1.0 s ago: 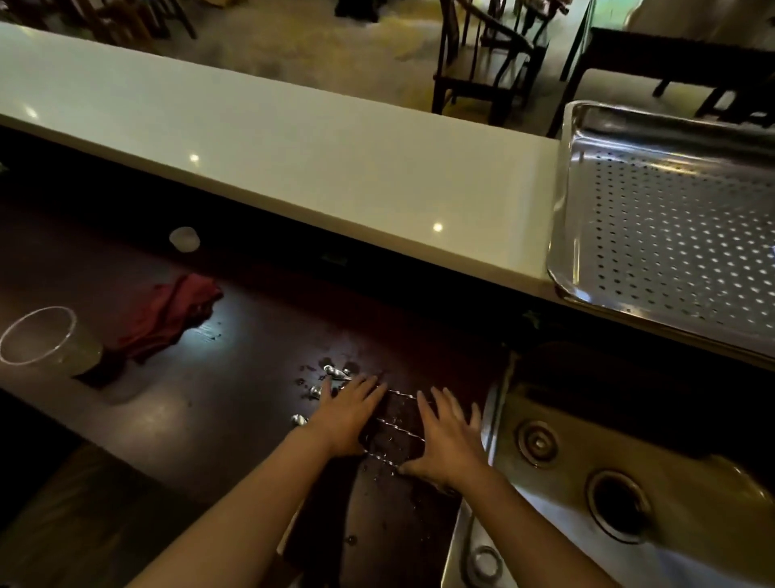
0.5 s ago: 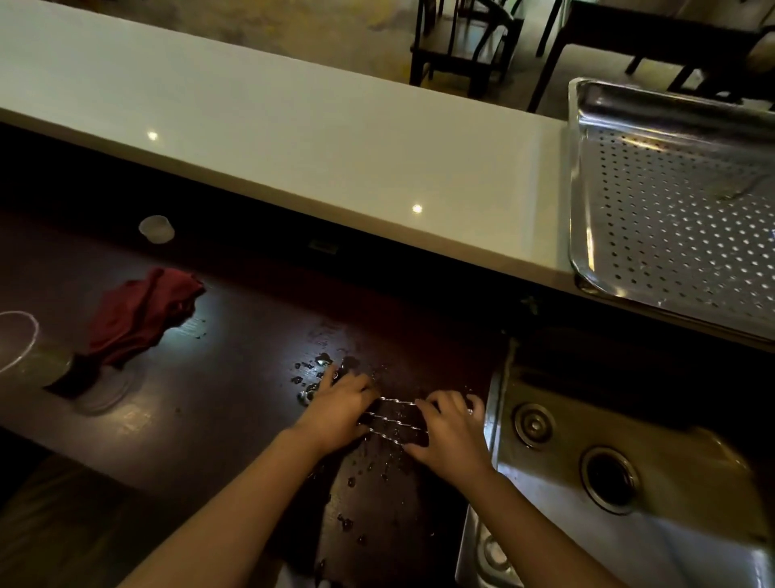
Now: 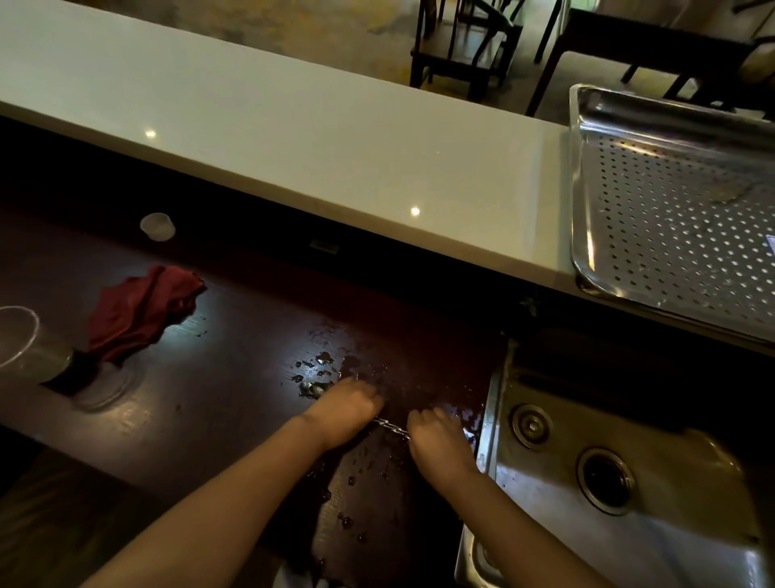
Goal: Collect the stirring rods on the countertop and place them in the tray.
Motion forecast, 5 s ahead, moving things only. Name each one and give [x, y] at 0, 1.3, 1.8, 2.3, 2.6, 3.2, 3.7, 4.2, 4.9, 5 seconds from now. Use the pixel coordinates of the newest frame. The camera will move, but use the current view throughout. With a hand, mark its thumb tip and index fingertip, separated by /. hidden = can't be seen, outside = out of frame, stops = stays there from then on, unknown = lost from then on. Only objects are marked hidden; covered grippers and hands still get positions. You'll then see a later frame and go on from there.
twisted metal stirring rod: [390, 428] [437, 396] [604, 308] outside outside [758, 240] [706, 248] stops
twisted metal stirring rod: [390, 426] [436, 393] [602, 305] outside outside outside outside outside outside outside
twisted metal stirring rod: [391, 424] [433, 390] [579, 297] outside outside outside [750, 247] [743, 247] outside outside
left hand: [368, 402]/[373, 398] [440, 356]/[449, 359] [614, 271]/[625, 278] outside outside outside outside outside outside outside
right hand: [422, 461]/[418, 444] [438, 440]/[434, 425] [571, 364]/[584, 350] outside outside [766, 239]/[769, 239] [713, 240]/[731, 239] [714, 225]/[737, 240] outside outside

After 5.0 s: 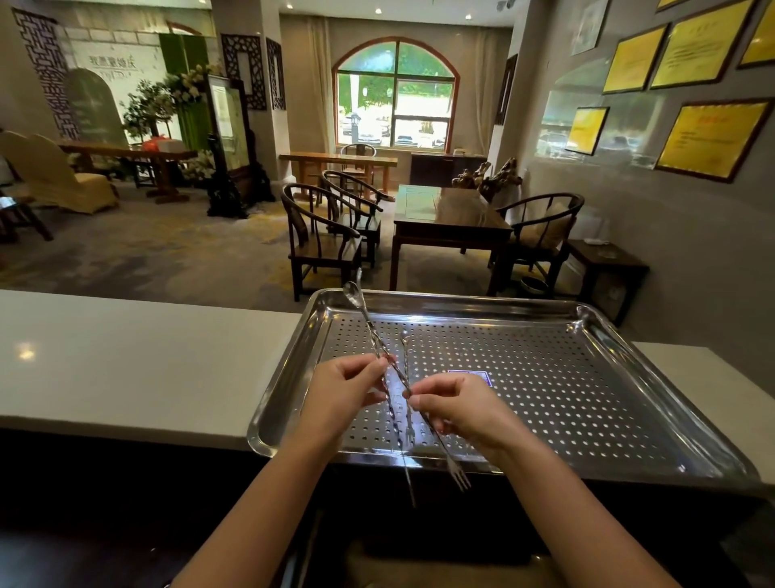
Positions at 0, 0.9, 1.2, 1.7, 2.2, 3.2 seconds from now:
twisted metal stirring rod: [404, 383] [444, 392] stops
twisted metal stirring rod: [386, 393] [374, 386] [375, 386] [386, 383] [488, 348] [489, 391]
left hand: [387, 358]/[400, 364] [368, 356]/[377, 356] [368, 356]/[379, 354] [382, 360]/[391, 365] [484, 321]/[490, 328] [487, 370]/[482, 372]
right hand: [405, 409]/[405, 401] [451, 390]/[452, 392] [458, 387]/[452, 387] [403, 373]/[403, 388] [487, 361]/[491, 361] [492, 390]/[508, 391]

